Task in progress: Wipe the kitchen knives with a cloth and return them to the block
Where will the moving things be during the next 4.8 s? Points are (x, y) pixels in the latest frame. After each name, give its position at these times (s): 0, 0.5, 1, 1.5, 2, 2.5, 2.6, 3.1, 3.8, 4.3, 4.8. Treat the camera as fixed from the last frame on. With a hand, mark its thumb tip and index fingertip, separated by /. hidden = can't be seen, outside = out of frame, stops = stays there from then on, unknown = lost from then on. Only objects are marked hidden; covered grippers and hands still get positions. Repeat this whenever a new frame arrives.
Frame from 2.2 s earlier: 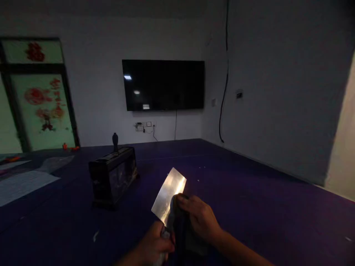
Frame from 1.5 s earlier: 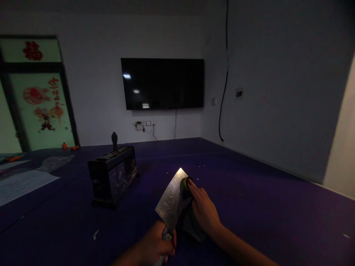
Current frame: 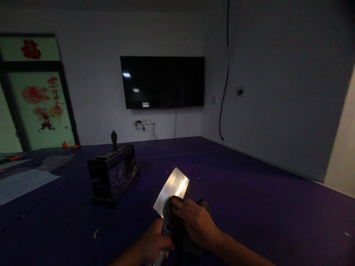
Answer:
steel cleaver with grey handle: (166, 201) (166, 202) (168, 204) (169, 200) (168, 205) (170, 205) (169, 205) (172, 206) (169, 205) (168, 205) (171, 206)
dark grey cloth with yellow edge: (183, 225) (182, 225) (184, 223) (178, 231) (185, 222) (187, 218) (185, 219) (192, 209) (185, 220) (184, 220) (189, 212)
left hand: (171, 248)/(172, 232) (171, 249)/(173, 230) (173, 250)/(172, 233) (171, 247)/(177, 229) (171, 251)/(173, 232) (172, 253)/(176, 227) (171, 251)/(176, 227) (172, 256)/(178, 226) (171, 255)/(175, 232) (171, 255)/(176, 229) (171, 256)/(178, 227)
right hand: (186, 219)/(170, 212) (188, 219)/(171, 212) (189, 215)/(173, 205) (178, 233)/(164, 226) (188, 209)/(173, 202) (191, 207)/(176, 195) (189, 207)/(174, 198) (198, 197)/(186, 185) (189, 209)/(173, 198) (188, 207)/(174, 199) (195, 202)/(181, 189)

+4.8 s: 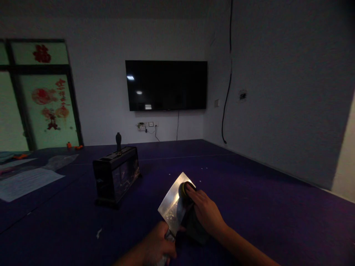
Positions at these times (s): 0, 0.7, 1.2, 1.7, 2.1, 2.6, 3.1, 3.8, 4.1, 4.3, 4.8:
steel cleaver with grey handle: (174, 208) (173, 203) (173, 200) (166, 204) (171, 199) (166, 204) (166, 204) (174, 197) (165, 207) (167, 207) (176, 197)
dark grey cloth with yellow edge: (192, 215) (178, 235) (180, 231) (178, 223) (171, 230) (179, 224) (180, 224) (175, 231) (178, 224) (179, 223) (175, 229)
left hand: (174, 258)/(180, 230) (177, 253)/(179, 228) (174, 255)/(178, 229) (174, 255)/(177, 234) (181, 228)/(183, 221) (177, 251)/(178, 234) (174, 255)/(175, 233) (174, 255)/(178, 232) (174, 256)/(176, 238) (176, 254)/(176, 234) (177, 256)/(181, 236)
right hand: (198, 205)/(184, 192) (175, 239)/(162, 225) (181, 230)/(166, 220) (185, 218)/(170, 206) (172, 230)/(161, 220) (186, 217)/(169, 206) (186, 218)/(170, 205) (177, 225)/(163, 216) (184, 218)/(167, 204) (185, 215)/(169, 201) (176, 223)/(162, 215)

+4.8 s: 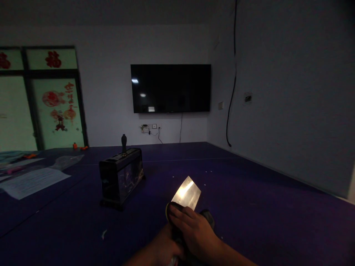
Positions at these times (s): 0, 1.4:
steel cleaver with grey handle: (182, 200) (179, 212)
dark grey cloth with yellow edge: (181, 233) (194, 218)
right hand: (182, 227)/(168, 218) (199, 206)/(188, 190)

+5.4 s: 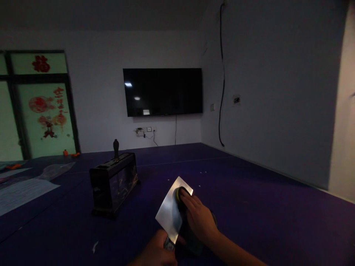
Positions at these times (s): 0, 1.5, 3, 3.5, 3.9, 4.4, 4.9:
left hand: outside/(180, 241) outside/(185, 246) outside/(181, 245) outside/(185, 253) outside/(184, 252) outside/(180, 244) (170, 261)/(177, 236)
right hand: (191, 213)/(178, 199) (197, 207)/(187, 191) (193, 212)/(181, 197) (195, 212)/(180, 196) (193, 213)/(179, 197) (193, 214)/(178, 198) (191, 214)/(177, 200)

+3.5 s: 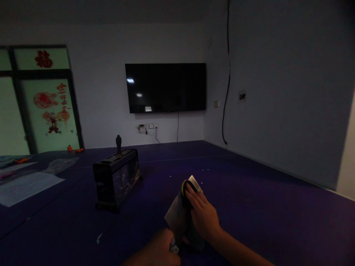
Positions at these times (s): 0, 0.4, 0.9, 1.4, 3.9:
steel cleaver with grey handle: (177, 216) (175, 215) (174, 212) (170, 208) hidden
dark grey cloth with yellow edge: (190, 217) (189, 217) (188, 218) (188, 218) (185, 223)
left hand: (175, 264)/(188, 248) (177, 263)/(186, 247) (175, 265)/(182, 239) (173, 255)/(179, 231) unknown
right hand: (197, 208)/(183, 192) (196, 209)/(181, 193) (195, 210)/(180, 195) (194, 210)/(180, 197) (188, 216)/(173, 207)

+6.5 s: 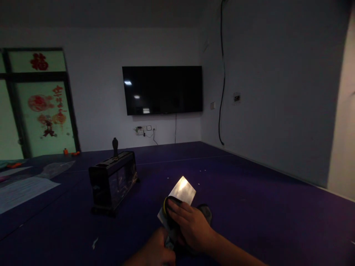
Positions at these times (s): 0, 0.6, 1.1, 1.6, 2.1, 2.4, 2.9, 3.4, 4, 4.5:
steel cleaver with grey handle: (164, 209) (163, 205) (160, 207) (163, 204) (176, 198) (175, 201) (168, 203) (162, 203) stops
dark grey cloth with yellow edge: (179, 228) (178, 231) (178, 229) (176, 235) (175, 231) (174, 234) stops
right hand: (180, 230)/(166, 212) (179, 231)/(165, 218) (180, 224)/(167, 218) (177, 233)/(164, 224) (177, 230)/(161, 217) (173, 234)/(159, 222) (174, 238)/(159, 225) (175, 235)/(161, 226) (175, 234)/(161, 223) (176, 234)/(162, 221)

